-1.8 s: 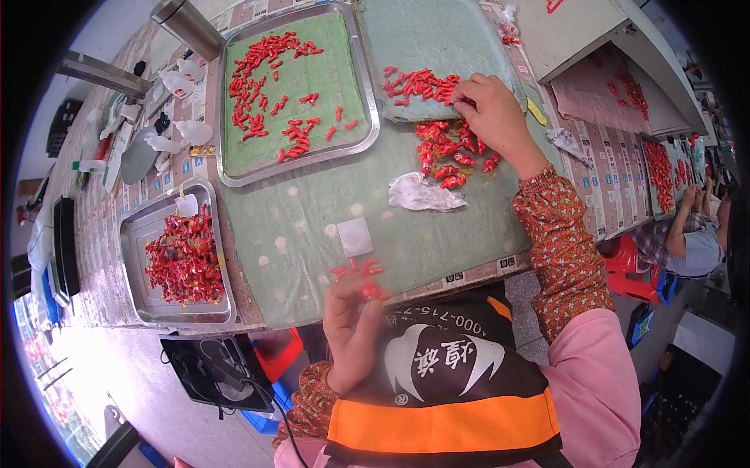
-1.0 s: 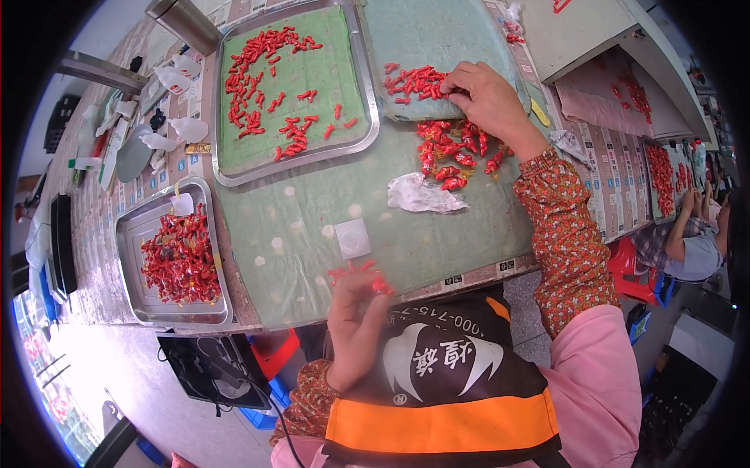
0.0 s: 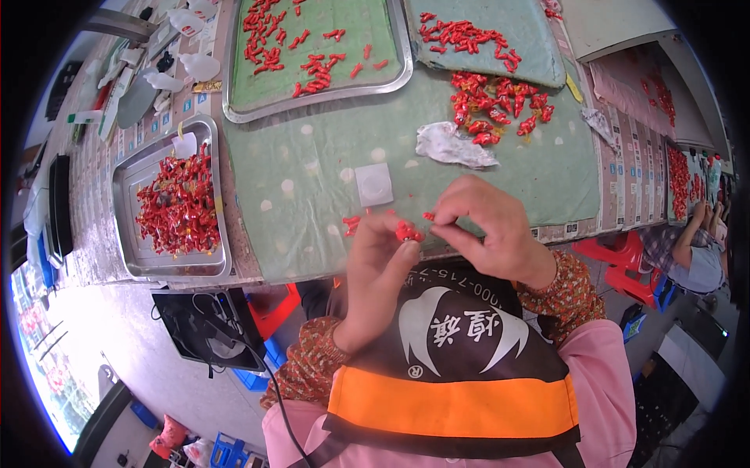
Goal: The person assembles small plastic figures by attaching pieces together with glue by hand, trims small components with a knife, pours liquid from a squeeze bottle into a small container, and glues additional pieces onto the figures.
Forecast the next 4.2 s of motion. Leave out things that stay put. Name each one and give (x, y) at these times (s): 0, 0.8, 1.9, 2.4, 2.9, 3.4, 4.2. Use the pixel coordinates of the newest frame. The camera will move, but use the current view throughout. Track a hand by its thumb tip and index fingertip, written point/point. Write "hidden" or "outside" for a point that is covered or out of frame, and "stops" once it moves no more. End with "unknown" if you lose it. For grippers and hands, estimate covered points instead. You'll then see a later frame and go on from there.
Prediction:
red plastic figure body: (407, 233) (389, 252) (365, 235) (367, 232) (367, 230) (378, 239) (375, 250)
small red plastic limb piece: (429, 216) (410, 249) (388, 178) (388, 184) (393, 188) (404, 218) (386, 249)
left hand: (412, 244)/(402, 223) (397, 250)/(382, 236) (367, 249)/(362, 224) (365, 243)/(366, 222) (370, 244)/(364, 221) (377, 248)/(373, 231) (380, 259)/(361, 243)
right hand: (438, 228)/(444, 216) (422, 246)/(417, 248) (407, 186)/(393, 172) (406, 188)/(395, 179) (405, 187)/(403, 179) (416, 211)/(411, 214) (393, 250)/(397, 249)

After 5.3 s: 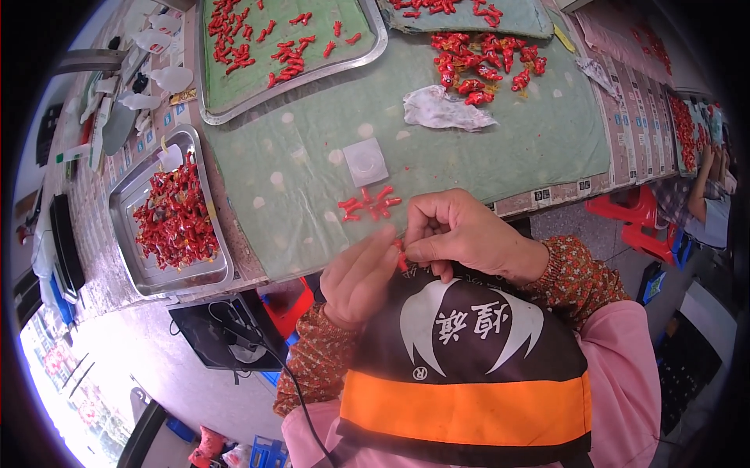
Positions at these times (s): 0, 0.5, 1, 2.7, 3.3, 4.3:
red plastic figure body: (400, 253) (405, 254) (408, 257) (409, 257) (410, 259) (350, 239)
left hand: (387, 254)/(389, 250) (392, 258)/(392, 252) (394, 260)/(395, 252) (398, 260)/(398, 251) (397, 261)/(397, 254) (353, 239)/(336, 241)
right hand: (406, 256)/(418, 252) (413, 251)/(421, 251) (412, 255)/(423, 253) (414, 253)/(423, 252) (415, 257)/(424, 253) (397, 141)/(393, 129)

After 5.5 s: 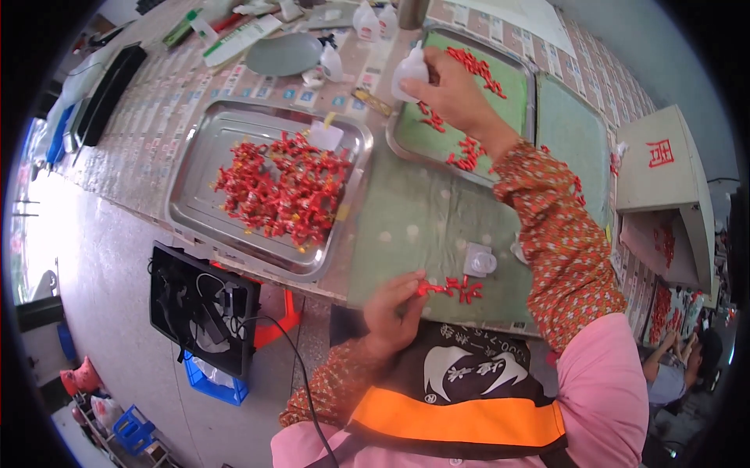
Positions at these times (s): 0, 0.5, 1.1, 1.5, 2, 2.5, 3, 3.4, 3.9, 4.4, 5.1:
red plastic figure body: (423, 288) (413, 284) (413, 282) (411, 282) (423, 284) (424, 285) (424, 285) (417, 276) (398, 277) (411, 300) (418, 312)
small red plastic limb piece: hidden (427, 284) (427, 281) (426, 282) (436, 286) (436, 287) (437, 287) (427, 280) (408, 271) (424, 295) (431, 308)
translucent white squeeze bottle: (410, 76) (522, 270) (515, 271) (526, 261) (458, 124) (377, 70) (375, 78) stops
small red plastic limb piece: hidden hidden hidden hidden hidden hidden hidden (429, 123) (467, 146) (465, 212) (454, 301)
right hand: (402, 87)/(408, 69) (513, 284)/(520, 257) (510, 285)/(518, 259) (516, 278)/(521, 250) (448, 143)/(451, 118) (373, 81)/(384, 63) (448, 113)/(440, 111) (446, 129)/(439, 124) (479, 156)/(478, 148) (464, 304)/(465, 297) (459, 305)/(465, 297)

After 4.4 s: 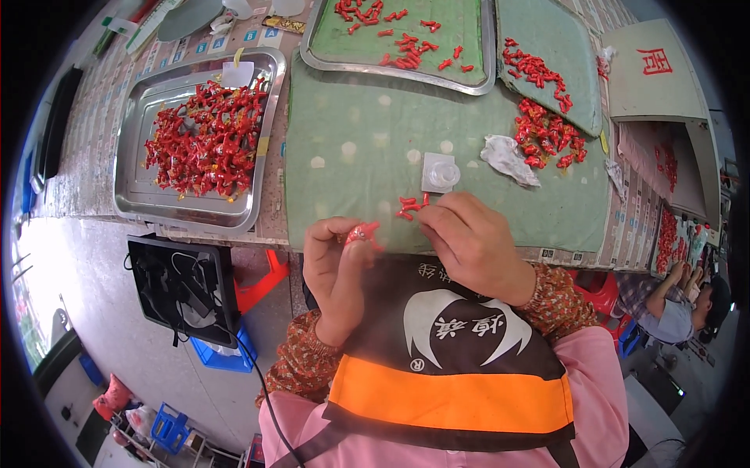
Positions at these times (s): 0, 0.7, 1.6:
red plastic figure body: (359, 234) (374, 247) (401, 242)
small red plastic limb piece: (374, 226) (389, 240) (418, 241)
small red plastic limb piece: (410, 118) (418, 228) (463, 187)
left hand: (356, 240)/(349, 221) (376, 255)/(367, 230) (402, 248)/(403, 224)
right hand: (430, 231)/(429, 222) (425, 232)/(429, 222) (467, 193)/(474, 183)

